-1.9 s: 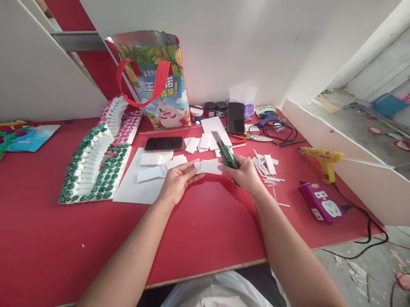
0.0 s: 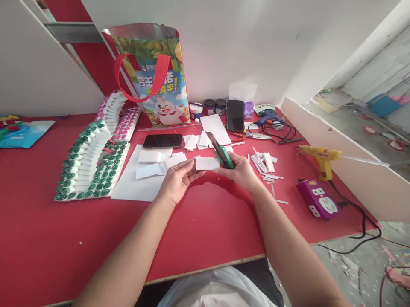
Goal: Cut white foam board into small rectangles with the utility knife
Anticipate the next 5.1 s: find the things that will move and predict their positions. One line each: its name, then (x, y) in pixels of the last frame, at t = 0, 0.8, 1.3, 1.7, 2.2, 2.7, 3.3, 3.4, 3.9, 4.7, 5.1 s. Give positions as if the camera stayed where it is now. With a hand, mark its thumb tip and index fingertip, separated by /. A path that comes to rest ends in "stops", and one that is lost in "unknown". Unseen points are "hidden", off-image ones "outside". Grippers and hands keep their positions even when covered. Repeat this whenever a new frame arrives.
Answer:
green and black utility knife: (222, 153) (222, 156) (220, 157) (216, 160) (217, 160) (225, 154) (223, 156) (223, 155) (228, 150) (228, 156) (226, 156)
left hand: (196, 161)/(196, 158) (199, 163)/(198, 161) (202, 166)/(201, 161) (203, 167)/(200, 160) (201, 171)/(200, 163) (195, 168)/(195, 160) (200, 170)/(199, 162) (201, 168)/(198, 160) (203, 166)/(198, 154) (201, 164)/(203, 156) (207, 169)/(203, 160)
right hand: (213, 170)/(217, 162) (215, 171)/(216, 165) (214, 170)/(217, 166) (213, 171)/(211, 159) (212, 176)/(215, 170) (216, 168)/(217, 157) (213, 176)/(214, 163) (214, 176)/(215, 162) (217, 163)/(225, 164) stops

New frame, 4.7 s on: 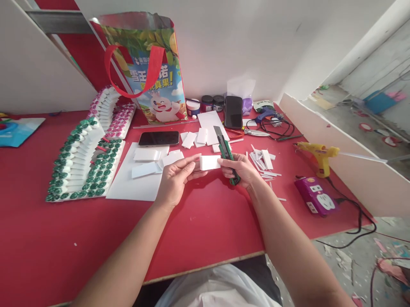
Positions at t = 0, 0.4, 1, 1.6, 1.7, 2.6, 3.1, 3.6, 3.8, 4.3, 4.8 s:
green and black utility knife: (226, 153) (225, 153) (221, 160) (219, 158) (219, 157) (227, 167) (223, 168) (223, 170) (224, 172) (231, 183) (228, 157)
small stack of white foam rectangles: (210, 162) (209, 165) (207, 172) (213, 171) (212, 171) (212, 168) stops
left hand: (199, 162)/(201, 154) (205, 167)/(201, 158) (204, 177)/(204, 170) (211, 173)/(213, 173) (211, 173)/(213, 174) (212, 170)/(213, 173) (213, 170)/(213, 172) (213, 170)/(213, 172) (213, 170)/(212, 172) (212, 170)/(214, 170) (211, 171)/(212, 155)
right hand: (217, 160)/(227, 162) (215, 163)/(225, 163) (215, 170)/(222, 171) (215, 169)/(221, 170) (215, 169)/(220, 170) (234, 174)/(228, 173) (232, 177)/(225, 170) (236, 183)/(227, 173) (238, 185)/(229, 175) (246, 200)/(236, 181) (229, 172)/(228, 169)

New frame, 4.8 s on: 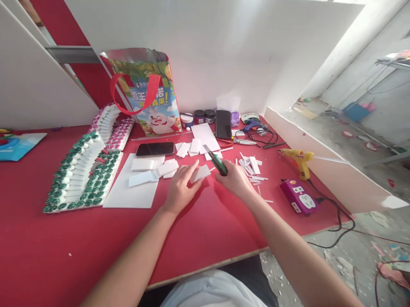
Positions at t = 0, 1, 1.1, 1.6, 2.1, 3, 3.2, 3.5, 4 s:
green and black utility knife: (218, 163) (209, 158) (210, 161) (212, 159) (216, 157) (212, 158) stops
left hand: (202, 176)/(202, 161) (194, 166)/(193, 157) (193, 166)/(196, 162) (199, 175)/(201, 167) (195, 170)/(191, 159) (189, 167)/(193, 163) (188, 167)/(194, 164) (188, 166)/(194, 162) (192, 173)/(194, 161)
right hand: (219, 176)/(219, 174) (201, 167)/(210, 168) (203, 169)/(211, 170) (204, 162)/(208, 168) (205, 162)/(214, 165) (205, 164)/(211, 167) stops

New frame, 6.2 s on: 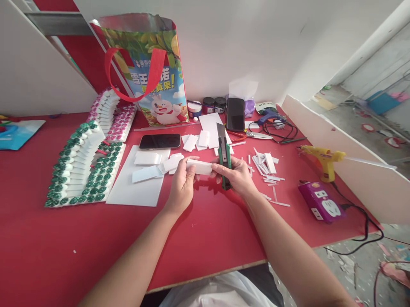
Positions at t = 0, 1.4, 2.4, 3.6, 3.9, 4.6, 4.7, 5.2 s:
small stack of white foam rectangles: (199, 167) (207, 167) (207, 167) (205, 169) (202, 167) (210, 173) stops
left hand: (197, 163)/(200, 160) (207, 171)/(208, 163) (207, 170)/(209, 159) (206, 171)/(205, 163) (199, 168)/(198, 163) (204, 167)/(205, 173) (203, 166)/(207, 173) (204, 168)/(212, 164)
right hand: (213, 165)/(213, 166) (218, 159)/(217, 160) (217, 160)/(217, 161) (215, 163)/(218, 164) (220, 157)/(220, 161) (216, 167)/(222, 169) stops

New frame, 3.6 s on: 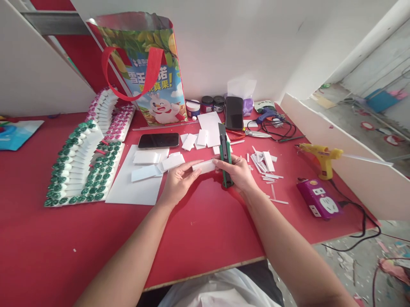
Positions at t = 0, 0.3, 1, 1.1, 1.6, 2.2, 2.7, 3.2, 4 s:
small stack of white foam rectangles: (204, 167) (200, 166) (208, 171) (209, 169) (208, 169) (211, 167) (210, 167) (210, 173) (207, 170)
left hand: (204, 169)/(203, 161) (198, 166)/(197, 161) (202, 165)/(204, 171) (201, 164)/(205, 171) (202, 166)/(210, 163) (191, 165)/(193, 159) (203, 172)/(209, 162) (208, 178)/(210, 178) (207, 173)/(208, 172)
right hand: (213, 161)/(216, 162) (218, 155)/(218, 159) (214, 165)/(220, 167) (215, 166)/(222, 167) (214, 167)/(222, 167) (219, 163)/(226, 164) (216, 164)/(226, 165) (215, 169)/(221, 171) (225, 158)/(227, 164)

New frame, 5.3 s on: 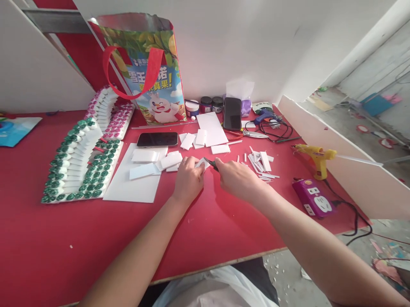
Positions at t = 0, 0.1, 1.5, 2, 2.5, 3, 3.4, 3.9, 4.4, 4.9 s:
green and black utility knife: (215, 165) (215, 166) (222, 157) (221, 155) (260, 137) (229, 145) (235, 146) (221, 161) (241, 149) (228, 151)
small stack of white foam rectangles: (202, 164) (201, 163) (207, 165) (208, 167) (201, 162) (173, 155) (159, 144) (186, 156) (186, 154) (203, 164)
single white foam rectangle: (220, 149) (220, 149) (220, 149) (220, 149) (220, 149) (220, 149) (224, 171) (222, 176) (221, 157) (210, 160)
left hand: (204, 166)/(206, 169) (205, 166)/(206, 170) (206, 169)/(208, 153) (206, 170)/(208, 155) (198, 165)/(200, 150) (176, 157)/(174, 143) (164, 152)/(151, 135) (190, 160)/(187, 143) (190, 160)/(181, 142) (207, 169)/(205, 158)
right hand: (226, 175)/(219, 169) (228, 176)/(221, 171) (212, 154)/(220, 162) (215, 160)/(219, 160) (251, 146)/(256, 147) (232, 156)/(229, 150) (235, 158)/(230, 153) (221, 176)/(228, 170) (226, 152)/(233, 156) (215, 157)/(218, 162)

